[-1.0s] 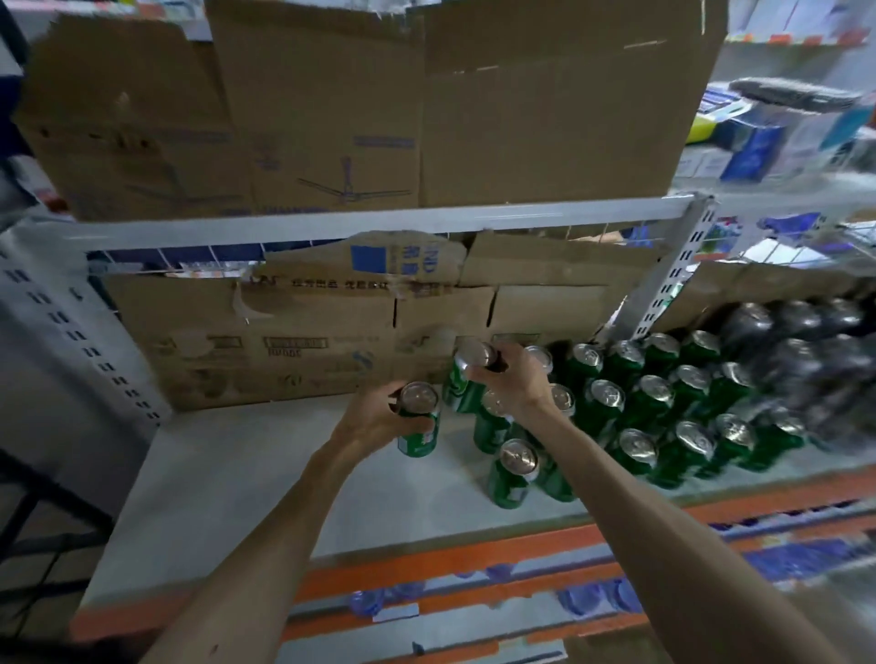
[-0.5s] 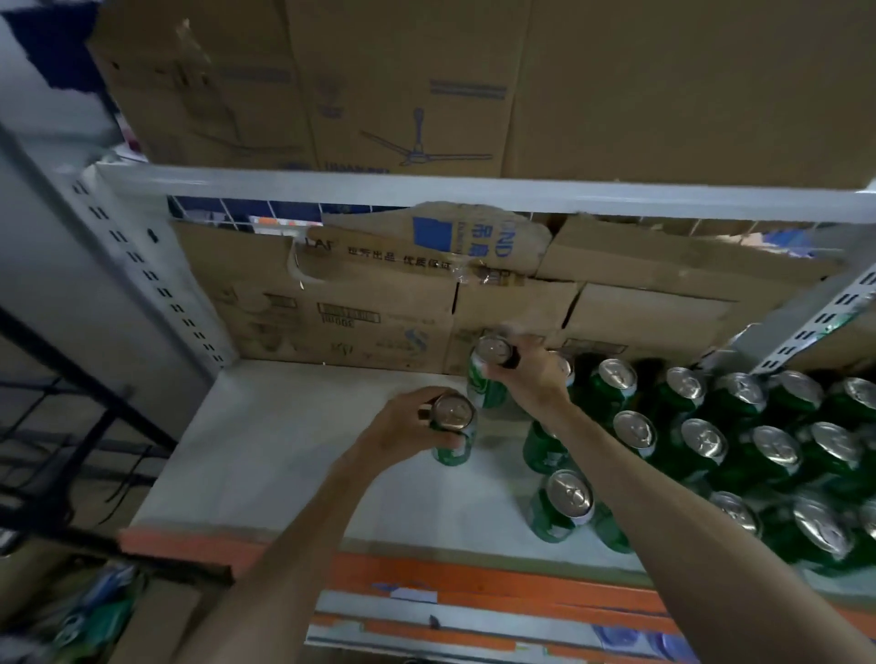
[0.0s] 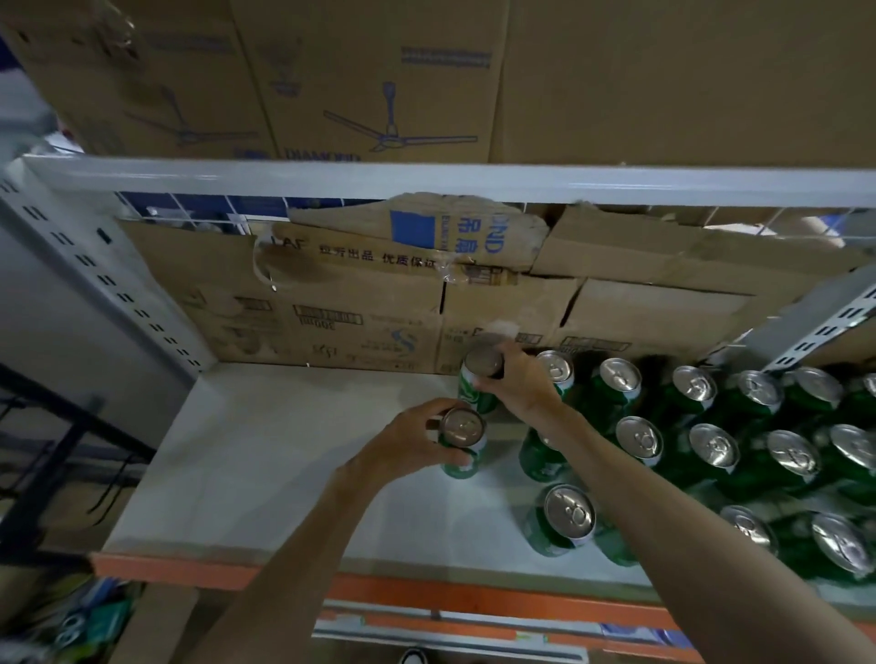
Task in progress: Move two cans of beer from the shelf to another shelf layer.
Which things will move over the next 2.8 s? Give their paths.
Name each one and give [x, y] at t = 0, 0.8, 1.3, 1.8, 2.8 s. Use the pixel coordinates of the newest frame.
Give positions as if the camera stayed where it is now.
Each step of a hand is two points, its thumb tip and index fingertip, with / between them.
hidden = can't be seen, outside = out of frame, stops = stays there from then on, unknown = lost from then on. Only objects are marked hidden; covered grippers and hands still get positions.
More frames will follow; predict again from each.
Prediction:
right hand: [472, 382]/[492, 354] [485, 383]/[483, 343] [473, 382]/[491, 355] [517, 358]/[537, 327] [542, 417]/[556, 397]

